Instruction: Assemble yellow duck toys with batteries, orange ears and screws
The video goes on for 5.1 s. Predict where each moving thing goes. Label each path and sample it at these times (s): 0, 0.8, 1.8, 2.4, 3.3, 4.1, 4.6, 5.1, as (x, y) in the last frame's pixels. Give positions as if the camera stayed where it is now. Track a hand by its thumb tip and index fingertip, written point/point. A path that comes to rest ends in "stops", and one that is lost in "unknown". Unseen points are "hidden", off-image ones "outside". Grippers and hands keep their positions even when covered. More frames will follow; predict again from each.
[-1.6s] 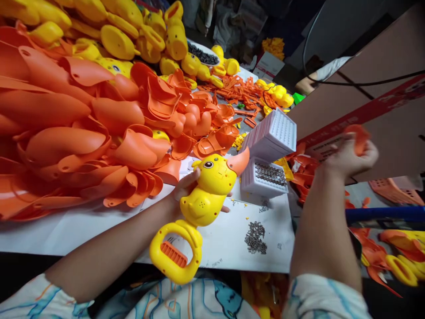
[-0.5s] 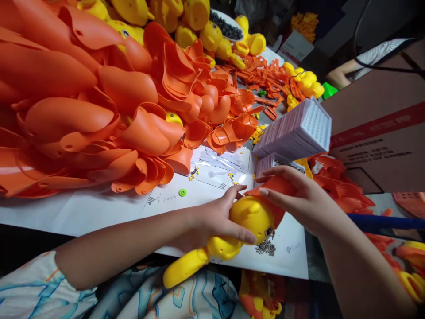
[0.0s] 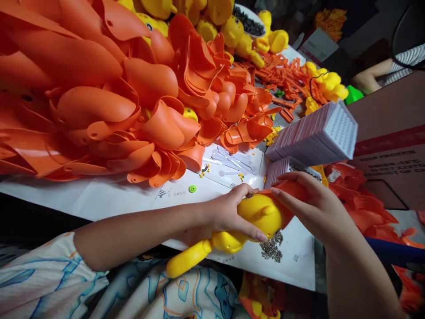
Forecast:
yellow duck toy with handle: (232, 235) (208, 167) (218, 174) (236, 203) (235, 206) (240, 204) (231, 200) (237, 199)
orange plastic ear piece: (288, 198) (231, 88) (243, 109) (268, 154) (267, 156) (263, 150) (257, 138) (263, 133)
white spoon-shaped plastic stick: hidden (233, 163) (286, 175) (317, 192) (321, 193) (329, 196) (311, 207) (300, 200)
left hand: (275, 245)/(257, 199) (214, 126)/(231, 140) (225, 141)/(239, 153) (257, 175)/(253, 182) (260, 176)/(253, 181) (262, 170)/(254, 184) (256, 166)/(237, 158) (263, 163)/(245, 163)
right hand: (271, 190)/(276, 179) (235, 168)/(236, 168) (312, 172)/(280, 170) (364, 184)/(302, 192) (362, 184)/(305, 195) (347, 192)/(293, 193) (267, 181)/(276, 177) (263, 178)/(274, 178)

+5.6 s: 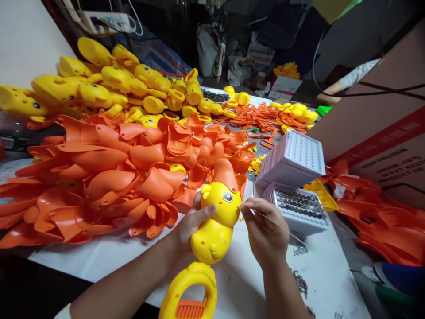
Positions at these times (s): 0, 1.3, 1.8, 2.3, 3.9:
yellow duck toy with handle: (211, 239) (209, 240) (217, 248) (239, 299) (244, 310)
orange plastic ear piece: (225, 175) (222, 172) (222, 174) (242, 207) (237, 237)
white spoon-shaped plastic stick: (274, 222) (241, 214) (211, 223) (222, 268) (224, 284)
left hand: (222, 205)/(222, 204) (211, 205)/(223, 205) (220, 216)/(224, 205) (228, 254)/(225, 225) (254, 260)/(241, 240)
right hand: (243, 209)/(244, 207) (239, 207)/(238, 204) (240, 208)/(232, 183) (273, 267)/(256, 208) unknown

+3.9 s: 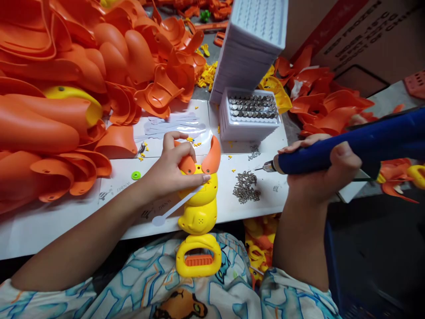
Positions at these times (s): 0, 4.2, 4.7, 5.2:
yellow duck toy with handle: (199, 214) (200, 213) (197, 214) (210, 214)
orange plastic ear piece: (187, 162) (194, 163) (191, 158) (198, 157)
white spoon-shaped plastic stick: (178, 205) (196, 205) (184, 201) (193, 205)
left hand: (206, 176)/(192, 164) (213, 174)/(197, 163) (214, 177)/(205, 159) (213, 176)/(200, 134)

